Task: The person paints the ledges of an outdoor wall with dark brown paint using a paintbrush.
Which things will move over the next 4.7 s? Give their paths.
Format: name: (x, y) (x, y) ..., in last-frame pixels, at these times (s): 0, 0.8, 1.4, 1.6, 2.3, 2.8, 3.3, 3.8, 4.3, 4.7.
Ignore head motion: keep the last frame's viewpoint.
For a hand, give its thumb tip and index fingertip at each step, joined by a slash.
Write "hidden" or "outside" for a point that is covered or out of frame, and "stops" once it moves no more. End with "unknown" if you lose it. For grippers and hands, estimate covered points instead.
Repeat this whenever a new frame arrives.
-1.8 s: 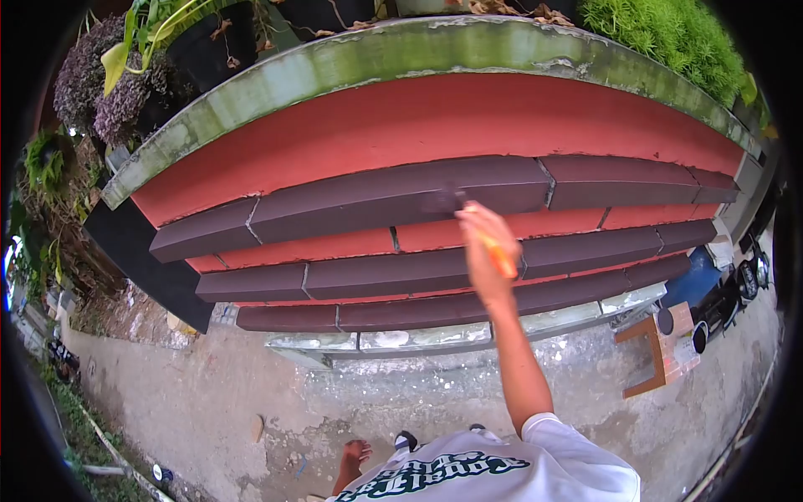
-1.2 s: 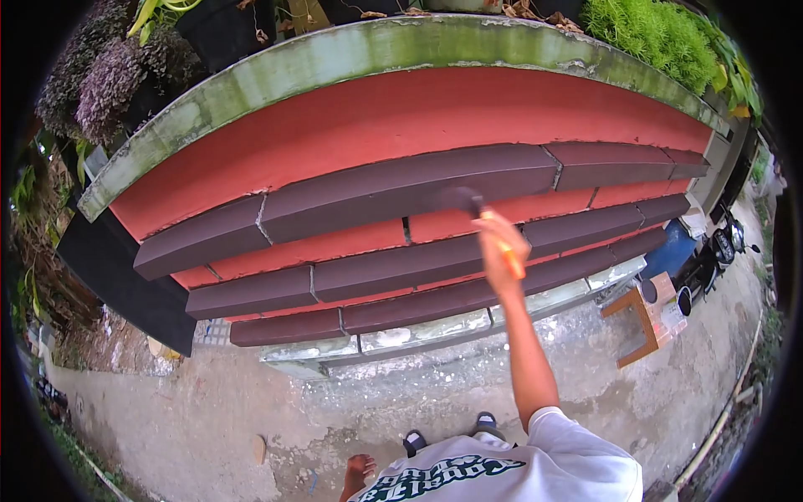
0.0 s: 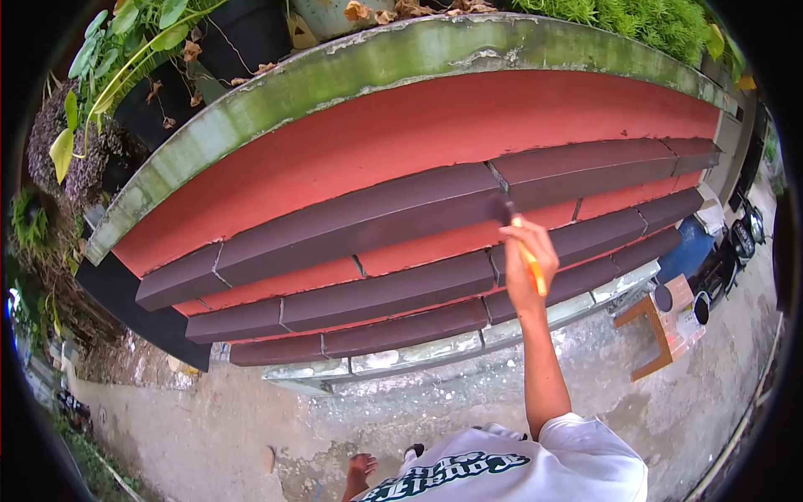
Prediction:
paintbrush with yellow handle: (524, 246) (419, 270) (362, 272) (268, 298) (229, 310) (361, 286) (376, 283) (384, 287) (467, 267) (417, 263)
left hand: (368, 454)/(372, 454) (367, 460)/(372, 459) (315, 466)/(321, 466) (308, 472)/(314, 471) (307, 467)/(312, 467) (309, 465)/(314, 464) (326, 464)/(332, 464) (345, 452)/(350, 452) stops
right hand: (514, 237)/(506, 227) (408, 268)/(400, 257) (356, 266)/(348, 258) (263, 295)/(255, 292) (226, 306)/(217, 303) (356, 280)/(348, 269) (366, 276)/(357, 271) (381, 284)/(370, 277) (458, 261)/(450, 255) (413, 257)/(403, 244)

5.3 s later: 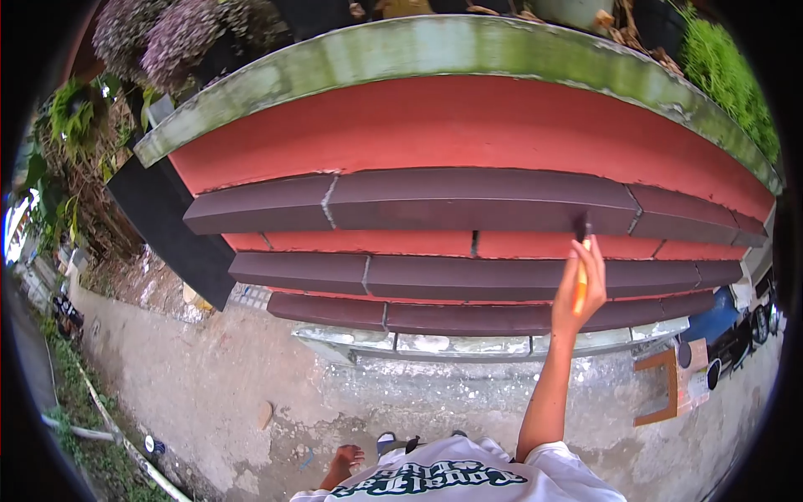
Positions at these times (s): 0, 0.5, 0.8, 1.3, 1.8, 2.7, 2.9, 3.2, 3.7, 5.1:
paintbrush with yellow handle: (582, 264) (332, 259) (405, 256) (386, 255) (360, 246) (338, 262) (326, 268) (430, 273) (412, 271) (461, 260)
left hand: (357, 447)/(362, 448) (321, 436)/(327, 436) (306, 441)/(312, 443) (297, 431)/(302, 432) (297, 432)/(302, 433) (292, 443)/(297, 444) (292, 441)/(298, 443) (294, 435)/(299, 437) (305, 443)/(311, 444) (354, 436)/(358, 437)
right hand: (575, 256)/(576, 243) (327, 261)/(317, 255) (397, 253)/(388, 241) (380, 245)/(372, 235) (353, 241)/(345, 232) (333, 260)/(327, 251) (322, 268)/(313, 262) (426, 266)/(419, 253) (406, 268)/(398, 260) (453, 263)/(444, 250)

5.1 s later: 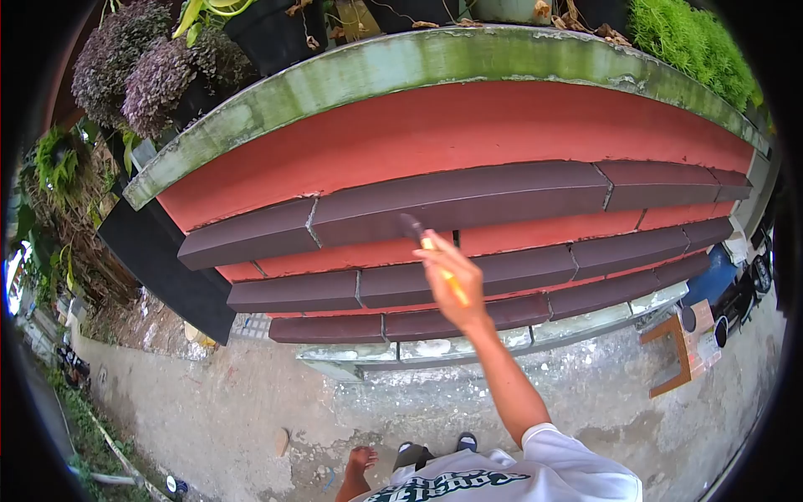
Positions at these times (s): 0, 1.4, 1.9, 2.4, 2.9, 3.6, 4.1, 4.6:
paintbrush with yellow handle: (438, 259) (331, 274) (518, 248) (517, 258) (601, 243) (518, 258) (550, 259) (326, 285)
left hand: (370, 447)/(374, 448) (347, 472)/(352, 472) (369, 468)/(374, 468) (408, 456)/(412, 456) (419, 451)/(422, 451) (409, 466)/(413, 465) (374, 462)/(379, 462) (353, 472)/(358, 472)
right hand: (431, 263)/(421, 251) (326, 275)/(321, 266) (511, 246)/(505, 237) (511, 261)/(505, 251) (595, 245)/(592, 236) (509, 262)/(506, 251) (543, 252)/(536, 244) (321, 288)/(312, 281)

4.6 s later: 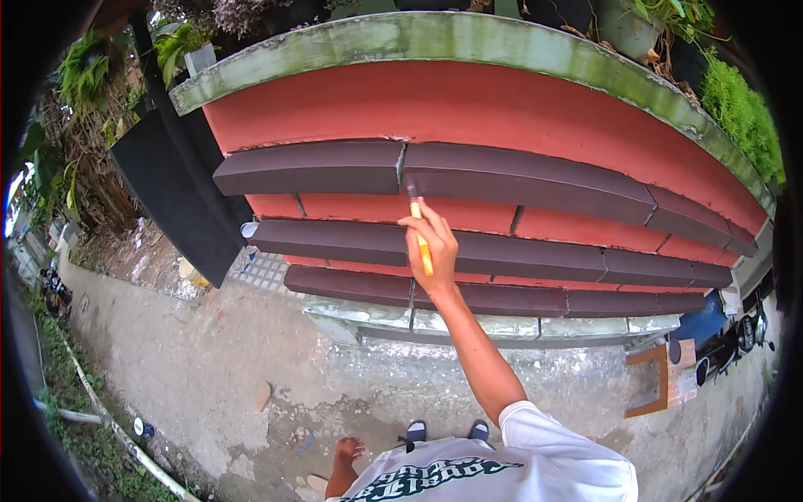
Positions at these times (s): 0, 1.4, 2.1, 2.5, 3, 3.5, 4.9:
paintbrush with yellow handle: (420, 228) (489, 221) (542, 234) (507, 221) (650, 240) (630, 245) (604, 234)
left hand: (355, 438)/(359, 438) (348, 432)/(353, 432) (353, 443)/(357, 444) (369, 429)/(371, 429) (407, 423)/(408, 424) (434, 420)/(435, 421) (412, 424)/(414, 424)
right hand: (413, 230)/(406, 221) (481, 218)/(478, 206) (535, 231)/(532, 219) (500, 222)/(495, 212) (646, 237)/(646, 228) (626, 245)/(624, 238) (597, 230)/(597, 225)

